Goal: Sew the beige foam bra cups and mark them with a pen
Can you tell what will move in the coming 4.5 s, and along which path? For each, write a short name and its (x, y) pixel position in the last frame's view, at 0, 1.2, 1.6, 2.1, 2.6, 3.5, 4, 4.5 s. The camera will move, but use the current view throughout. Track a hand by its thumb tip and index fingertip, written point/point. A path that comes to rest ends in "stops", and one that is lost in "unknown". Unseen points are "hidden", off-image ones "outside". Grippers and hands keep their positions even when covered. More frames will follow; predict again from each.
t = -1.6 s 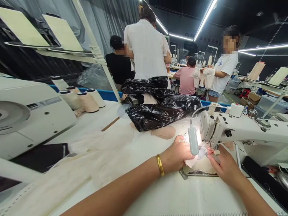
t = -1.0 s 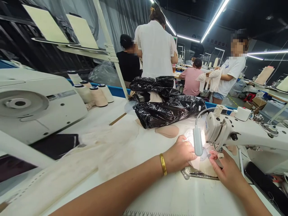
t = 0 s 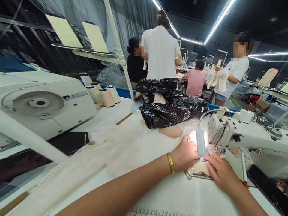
cream lace bra panel: (202, 160) (176, 200) (174, 190) (171, 186) (172, 191) (174, 194) (172, 203) outside
beige foam bra cup pad: hidden hidden hidden hidden hidden (165, 130) (177, 167) outside
left hand: (199, 156)/(196, 159) (167, 173)/(163, 174) (170, 159)/(167, 159) (160, 122)/(159, 116) (159, 127)/(157, 124) (162, 131)/(163, 130) (162, 167)/(164, 156) unknown
right hand: (209, 163)/(205, 163) (188, 176)/(188, 177) (191, 171)/(192, 177) (187, 173)/(186, 176) (186, 174)/(185, 175) (189, 171)/(189, 170) (188, 177)/(191, 168) (197, 196)/(190, 186)

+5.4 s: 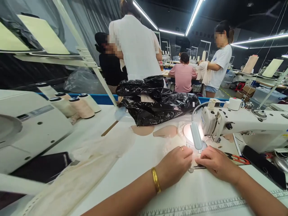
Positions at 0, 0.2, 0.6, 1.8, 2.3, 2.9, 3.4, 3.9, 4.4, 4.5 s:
cream lace bra panel: (180, 146) (179, 144) (179, 144) (180, 132) (177, 133) (176, 185) (181, 186) (186, 183) stops
beige foam bra cup pad: (194, 157) (196, 157) (197, 157) hidden hidden (188, 188) (194, 191) (199, 187) stops
left hand: (188, 160)/(186, 167) (190, 160)/(188, 167) (190, 160)/(190, 166) (196, 152)/(197, 152) (192, 144)/(193, 147) (175, 176)/(179, 170) (184, 178)/(187, 169) (190, 172)/(193, 169) (193, 171)/(193, 167) (194, 170)/(196, 169)
right hand: (204, 161)/(195, 164) (206, 161)/(197, 165) (206, 162)/(198, 166) (207, 156)/(200, 156) (207, 156)/(201, 158) (193, 200)/(197, 173) (205, 193)/(208, 168) (205, 191)/(209, 164) stops

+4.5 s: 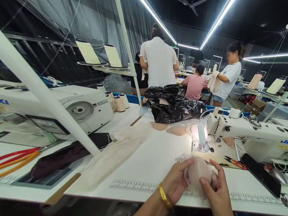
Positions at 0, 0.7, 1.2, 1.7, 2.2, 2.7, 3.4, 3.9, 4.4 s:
cream lace bra panel: (190, 168) (195, 183) (198, 171) (199, 170) (199, 169) (202, 160) (202, 157) (205, 156) (205, 155)
beige foam bra cup pad: (199, 173) (202, 168) (205, 158) (206, 157) (207, 157) (207, 157) hidden hidden hidden
left hand: (197, 157)/(197, 159) (195, 182)/(191, 187) (195, 168)/(191, 170) (197, 165)/(194, 167) (196, 163)/(192, 166) (198, 155)/(196, 156) (200, 153)/(198, 156) unknown
right hand: (204, 177)/(210, 160) (205, 161)/(203, 166) (209, 155)/(203, 157) (213, 156)/(203, 153) (214, 156)/(203, 152) (213, 155)/(204, 153) (210, 157)/(204, 162) (214, 152)/(208, 152) (214, 151)/(208, 149)

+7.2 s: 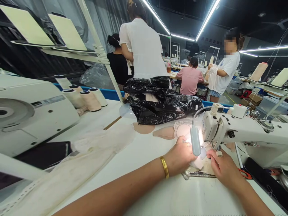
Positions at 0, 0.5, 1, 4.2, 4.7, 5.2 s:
cream lace bra panel: (198, 157) (185, 134) (184, 130) hidden hidden hidden
cream sheer lace bra panel: (83, 163) (83, 163) (83, 163) (93, 166) (53, 110) (130, 187)
right hand: (214, 159)/(207, 159) (209, 166)/(202, 171) (207, 162)/(201, 160) (208, 161)/(205, 157) (220, 166)/(216, 159) (225, 169)/(220, 169)

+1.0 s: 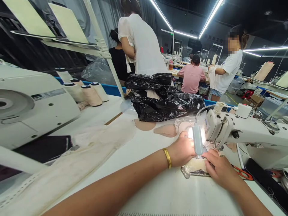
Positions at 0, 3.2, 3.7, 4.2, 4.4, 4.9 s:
cream sheer lace bra panel: (83, 157) (94, 161) (53, 103) (131, 185) outside outside
orange-handled thread snips: (243, 173) hidden hidden hidden (211, 189) (198, 182)
left hand: (195, 152)/(194, 157) (118, 144)/(105, 150) (8, 38)/(9, 29) (171, 183)/(177, 160) (184, 201)/(190, 169) (169, 195)/(179, 158)
right hand: (208, 161)/(202, 159) (209, 160)/(205, 156) (220, 166)/(216, 158) (226, 169)/(221, 169) (208, 184)/(205, 176) (202, 183)/(200, 182)

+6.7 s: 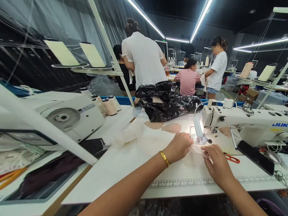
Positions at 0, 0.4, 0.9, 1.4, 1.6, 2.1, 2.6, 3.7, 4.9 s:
cream sheer lace bra panel: (191, 153) (190, 168) (189, 169) (189, 164) (190, 164) (189, 174) (185, 147) (177, 141) (180, 129)
beige teardrop foam cup pad: (172, 128) (172, 128) (172, 128) (173, 128) (170, 125) (190, 166) (189, 145) hidden hidden
left hand: (187, 145)/(191, 147) (177, 172)/(178, 172) (194, 153)/(193, 151) (166, 127)/(167, 129) (173, 124)/(172, 126) (197, 158)/(199, 144) (180, 147)/(180, 149) (196, 150)/(194, 153) (197, 140)/(195, 141)
right hand: (206, 155)/(201, 150) (209, 170)/(204, 169) (200, 150)/(201, 156) (197, 146)/(197, 151) (198, 144)/(197, 149) (197, 152)/(196, 150) (198, 147)/(194, 151) (205, 148)/(202, 155) (205, 145)/(200, 144)

